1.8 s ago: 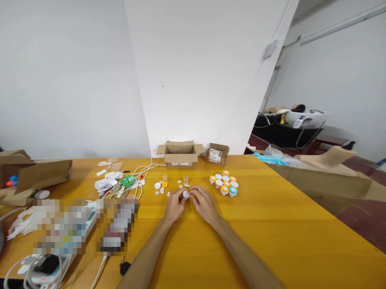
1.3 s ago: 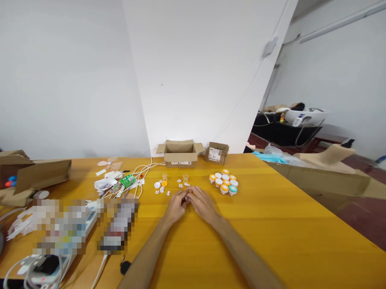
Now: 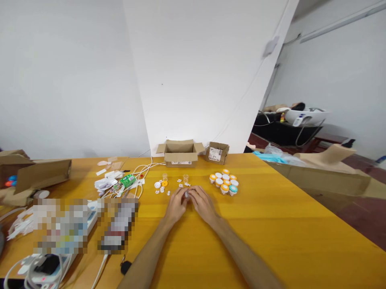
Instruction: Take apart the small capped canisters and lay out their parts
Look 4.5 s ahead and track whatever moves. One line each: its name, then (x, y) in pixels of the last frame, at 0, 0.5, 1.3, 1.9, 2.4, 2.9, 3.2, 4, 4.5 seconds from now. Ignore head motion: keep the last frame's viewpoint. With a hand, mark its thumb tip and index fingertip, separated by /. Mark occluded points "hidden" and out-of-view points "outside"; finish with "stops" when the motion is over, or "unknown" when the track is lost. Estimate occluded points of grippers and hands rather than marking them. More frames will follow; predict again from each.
orange canister cap: (186, 194) (186, 195) (186, 194) (185, 194) (183, 191) (187, 193) (190, 190) (197, 192) (194, 186)
left hand: (186, 199)/(192, 191) (187, 199)/(193, 190) (186, 200)/(193, 193) (185, 197)/(190, 191) (183, 195)/(186, 187) (186, 199)/(191, 190) (185, 198)/(188, 195) (180, 196)/(184, 195) (185, 201)/(190, 200)
right hand: (191, 194)/(184, 196) (191, 196)/(185, 196) (192, 196)/(186, 196) (192, 195)/(188, 197) (192, 195)/(188, 198) (187, 195)/(186, 192) (189, 192)/(187, 191) (196, 193)/(191, 193) (199, 189)/(193, 187)

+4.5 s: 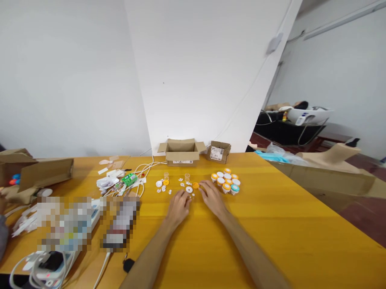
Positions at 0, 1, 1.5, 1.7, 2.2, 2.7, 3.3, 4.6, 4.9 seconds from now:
orange canister cap: (195, 185) (195, 184) (191, 177) stops
white plastic disc: (189, 189) (189, 188) (189, 182) stops
orange canister cap with white center: (214, 176) (214, 177) (223, 184) (226, 187) (224, 188) (215, 195) (207, 200) (196, 199) (196, 199)
clear canister cup: (214, 180) hidden hidden hidden hidden (215, 198) (207, 204) (200, 201) (199, 199)
bunch of small capped canisters: (227, 181) (228, 181) (238, 187) (241, 189) (241, 189) (243, 191) stops
left hand: (187, 200)/(191, 199) (196, 197)/(198, 186) (195, 187)/(194, 178) (194, 186)/(194, 177) (192, 189)/(194, 179) (190, 203)/(185, 190) (196, 197)/(195, 188) (198, 196)/(198, 201) (197, 195)/(197, 201)
right hand: (201, 188)/(194, 186) (209, 178)/(210, 176) (219, 184)/(220, 182) (222, 187)/(223, 184) (220, 188)/(221, 186) (209, 196)/(211, 195) (201, 205)/(202, 204) (197, 202)/(196, 200) (197, 200)/(196, 199)

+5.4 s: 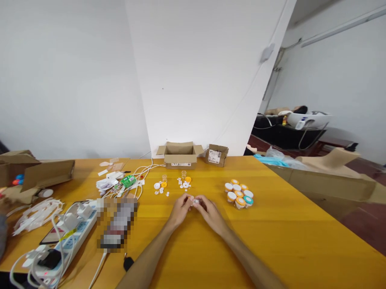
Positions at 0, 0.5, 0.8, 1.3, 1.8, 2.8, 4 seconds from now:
orange canister cap with white center: (192, 201) (192, 201) (192, 201) (191, 201) (191, 200) (190, 202) (185, 204)
clear canister cup: (196, 202) (196, 202) (196, 201) (196, 202) (195, 201) (196, 201) (203, 177)
small white plastic insert: (195, 201) (195, 202) (195, 201) (195, 202) (195, 201) (193, 202) (187, 206)
left hand: (194, 196)/(195, 203) (194, 196)/(195, 202) (194, 196)/(195, 202) (194, 196)/(195, 202) (193, 195)/(194, 203) (192, 195)/(191, 204) (186, 193)/(187, 208)
right hand: (194, 204)/(192, 203) (194, 205)/(192, 199) (194, 204)/(192, 202) (193, 205)/(193, 199) (193, 203)/(192, 201) (193, 205)/(192, 203) (200, 179)/(203, 177)

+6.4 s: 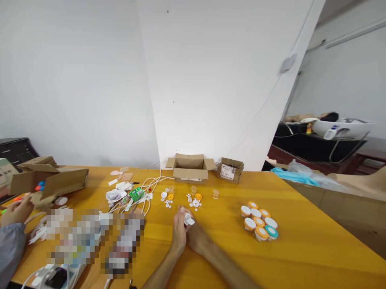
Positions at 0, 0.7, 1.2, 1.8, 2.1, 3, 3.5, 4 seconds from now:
orange canister cap with white center: (186, 218) (195, 219) (196, 222) (196, 223) (197, 223) (195, 225) (193, 224) (191, 224)
small white plastic insert: (189, 220) (198, 221) (200, 222) (199, 224) (200, 224) (206, 217) (203, 218) (202, 218)
left hand: (183, 208)/(190, 220) (195, 212)/(195, 223) (196, 214)/(198, 226) (197, 217)/(197, 226) (198, 219)/(199, 227) (200, 232)/(198, 224) (196, 232)/(196, 223) (193, 231)/(193, 224)

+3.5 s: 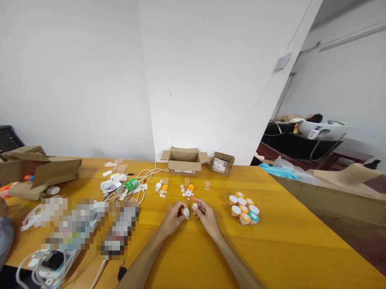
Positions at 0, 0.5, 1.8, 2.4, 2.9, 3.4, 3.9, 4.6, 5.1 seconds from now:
small white plastic insert: (195, 206) (193, 206) (201, 198) (201, 199) (200, 199) (199, 200) (199, 200) (196, 201) (196, 201)
left hand: (188, 218)/(187, 211) (184, 218)/(185, 212) (190, 192)/(196, 189) (190, 192)/(193, 193) (187, 193)/(192, 196) (188, 198)/(191, 202) (198, 199)/(200, 199) (196, 199)/(197, 200) (197, 203)/(197, 200)
right hand: (192, 206)/(191, 202) (191, 207)/(189, 204) (202, 197)/(198, 199) (200, 199)/(198, 201) (200, 199)/(197, 200) (199, 200)/(196, 200) (197, 201)/(195, 200) (197, 201)/(195, 208) (199, 201)/(196, 211)

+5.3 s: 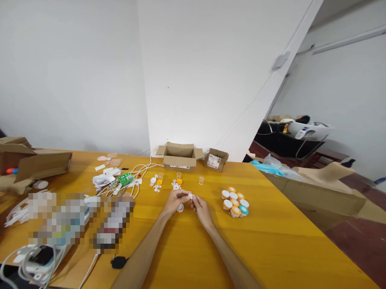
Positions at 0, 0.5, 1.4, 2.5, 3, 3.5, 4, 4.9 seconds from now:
left hand: (191, 197)/(191, 194) (191, 197)/(191, 194) (190, 189)/(195, 187) (193, 195)/(191, 195) (194, 198)/(191, 197) (192, 197)/(192, 197) (190, 199)/(192, 198) (184, 198)/(188, 197)
right hand: (192, 195)/(190, 205) (193, 194)/(190, 204) (197, 192)/(194, 196) (191, 195)/(190, 203) (194, 194)/(192, 203) (197, 192)/(196, 203) (197, 196)/(196, 198) (193, 200)/(187, 196)

